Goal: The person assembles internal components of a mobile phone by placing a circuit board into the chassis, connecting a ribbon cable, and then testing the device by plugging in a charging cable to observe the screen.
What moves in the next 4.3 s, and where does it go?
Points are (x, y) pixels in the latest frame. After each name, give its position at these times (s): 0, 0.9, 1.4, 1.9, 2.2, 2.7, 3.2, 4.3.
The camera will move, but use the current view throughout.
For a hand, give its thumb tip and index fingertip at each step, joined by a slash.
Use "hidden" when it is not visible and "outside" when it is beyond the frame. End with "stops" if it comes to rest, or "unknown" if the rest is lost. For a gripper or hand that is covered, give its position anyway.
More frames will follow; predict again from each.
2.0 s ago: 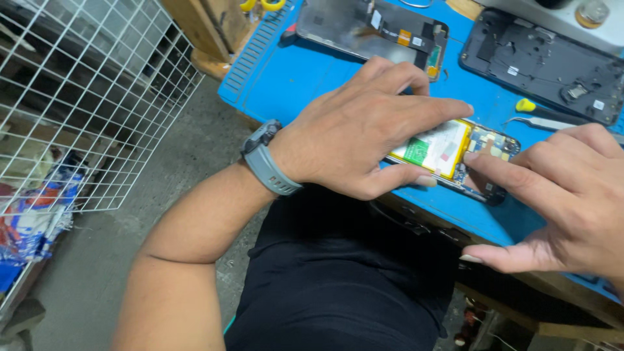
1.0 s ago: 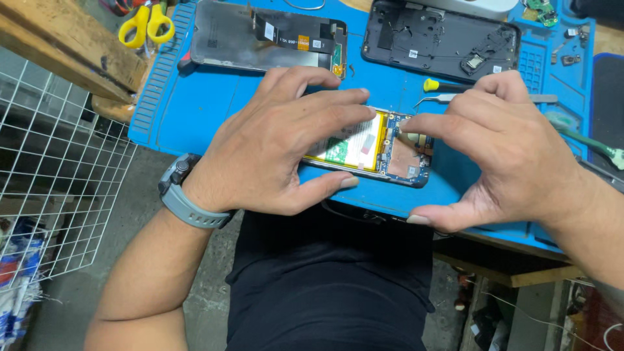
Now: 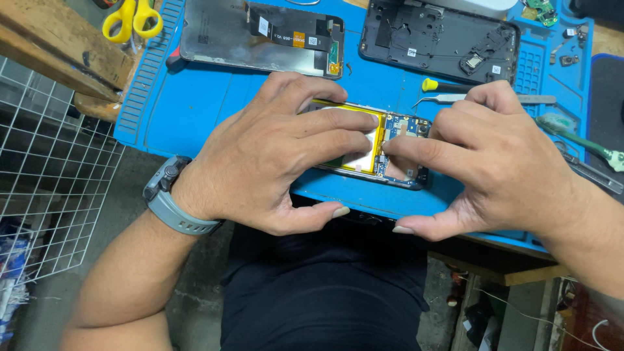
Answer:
left hand: (335, 211)/(363, 144) (342, 210)/(372, 146) (340, 209)/(365, 142) (351, 180)/(369, 113) (348, 180)/(367, 110) (353, 182)/(373, 102) (348, 183)/(364, 104) (349, 182)/(363, 100)

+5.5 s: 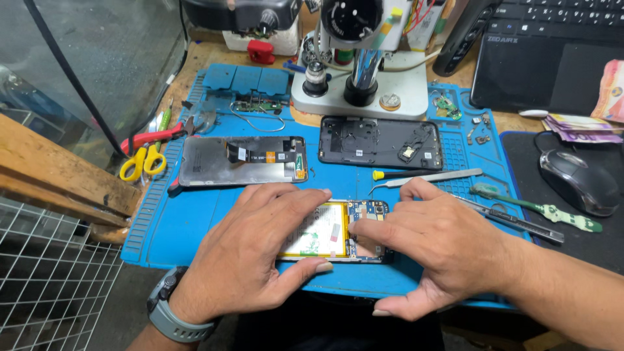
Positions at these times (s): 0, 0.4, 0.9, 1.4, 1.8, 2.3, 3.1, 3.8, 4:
opened phone with yellow-edged battery: (320, 231) (323, 230) (370, 206) (398, 188) (396, 195) (397, 202) (405, 199) (408, 199) (409, 202)
left hand: (323, 267)/(321, 194) (326, 271)/(325, 188) (370, 250)/(363, 211) (400, 193)/(415, 152) (389, 173)/(396, 176) (388, 180)/(384, 186) (391, 200)/(402, 184) (395, 203)/(400, 189) (396, 208)/(400, 193)
right hand: (381, 307)/(359, 231) (393, 263)/(391, 181) (484, 207)/(457, 93) (418, 180)/(396, 148) (411, 193)/(395, 159) (404, 200)/(392, 159) (418, 197)/(405, 164) (421, 195)/(412, 167) (424, 199)/(416, 170)

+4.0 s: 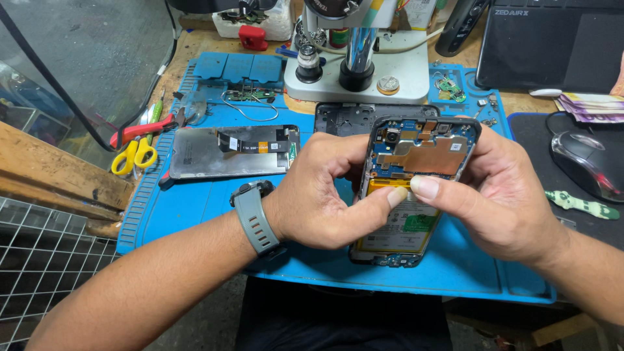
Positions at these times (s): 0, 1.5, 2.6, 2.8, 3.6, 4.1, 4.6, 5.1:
opened phone with yellow-edged battery: (409, 190) (407, 197) (385, 173) (388, 175) (391, 177) (388, 176) (380, 169) (378, 172)
left hand: (394, 197)/(399, 181) (401, 184)/(413, 178) (381, 144)/(399, 142) (382, 149)/(400, 143) (386, 154)/(405, 147) (382, 154)/(399, 150) (378, 146)/(398, 133) (377, 150)/(395, 136)
right hand: (426, 187)/(417, 155) (428, 194)/(414, 160) (426, 197)/(444, 136) (400, 223)/(404, 172) (397, 223)/(409, 161) (398, 211)/(406, 159) (390, 211)/(392, 159) (386, 223)/(390, 166)

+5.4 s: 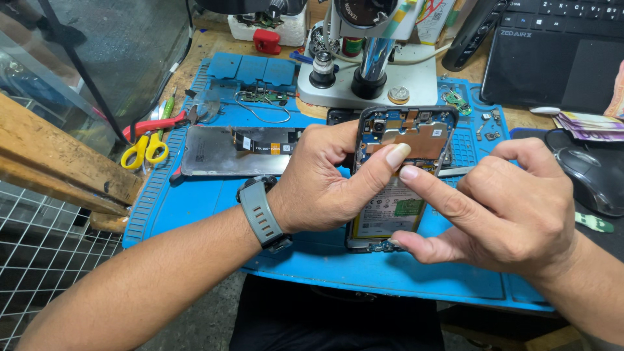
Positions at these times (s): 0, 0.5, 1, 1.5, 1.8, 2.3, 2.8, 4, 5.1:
opened phone with yellow-edged battery: (396, 179) (394, 179) (389, 177) (390, 177) (391, 180) (386, 177) stops
left hand: (397, 158)/(412, 146) (394, 158)/(409, 145) (395, 161)/(405, 143) (393, 157)/(405, 141) (397, 163)/(406, 147) (393, 153)/(410, 136) (386, 166)/(400, 141) (387, 157)/(403, 135) (394, 164)/(405, 138)
right hand: (396, 230)/(410, 171) (390, 235)/(410, 167) (386, 241)/(406, 170) (381, 238)/(412, 157) (375, 240)/(414, 161) (382, 233)/(414, 161) (390, 241)/(414, 172) (389, 216)/(416, 158) (387, 233)/(415, 162)

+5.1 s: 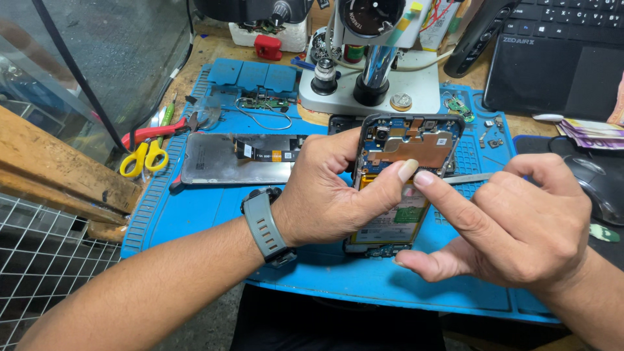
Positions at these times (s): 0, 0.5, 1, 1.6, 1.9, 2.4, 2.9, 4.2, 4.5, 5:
opened phone with yellow-edged battery: (398, 185) (400, 189) (405, 189) (398, 182) (397, 184) (398, 185) (397, 185) (396, 182) (396, 177) (369, 224)
left hand: (407, 176)/(418, 151) (410, 180)/(415, 158) (416, 181)/(420, 160) (408, 166)/(422, 145) (405, 165)/(417, 149) (406, 166)/(417, 150) (404, 169)/(415, 153) (405, 164)/(420, 148) (401, 162)/(415, 142) (404, 211)/(423, 188)
right hand: (400, 244)/(428, 175) (398, 248)/(426, 179) (393, 254)/(434, 178) (404, 244)/(438, 175) (394, 242)/(423, 172) (396, 237)/(425, 169) (398, 257)/(426, 170) (399, 231)/(424, 162) (407, 229)/(427, 163) (417, 224)/(426, 210)

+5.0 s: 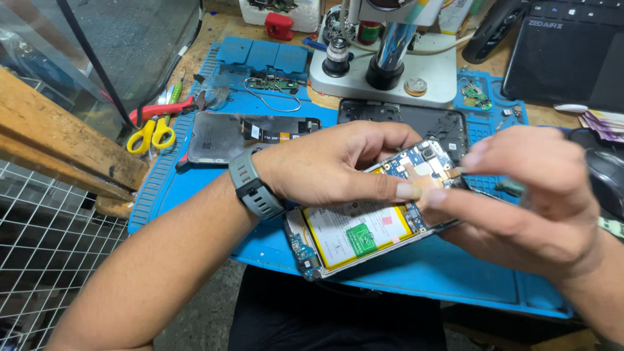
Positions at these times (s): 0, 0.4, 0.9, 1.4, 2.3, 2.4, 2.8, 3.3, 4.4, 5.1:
opened phone with yellow-edged battery: (375, 210) (390, 191) (394, 194) (393, 197) (408, 141) (411, 142) (413, 147) (417, 148) (372, 150) (313, 159)
left hand: (413, 197)/(433, 175) (395, 243)/(423, 133) (386, 241)/(403, 174) (389, 245)/(402, 182) (416, 185)/(447, 149) (417, 186)/(450, 153) (414, 198)/(455, 156) (411, 203)/(449, 154) (356, 194)/(357, 142) (312, 211)/(296, 151)
right hand: (425, 211)/(437, 196) (432, 202)/(439, 189) (419, 214)/(435, 191) (421, 227)/(429, 199) (478, 176)/(513, 146) (479, 179)/(510, 151) (479, 171)/(516, 132) (479, 169)/(541, 115) outside outside

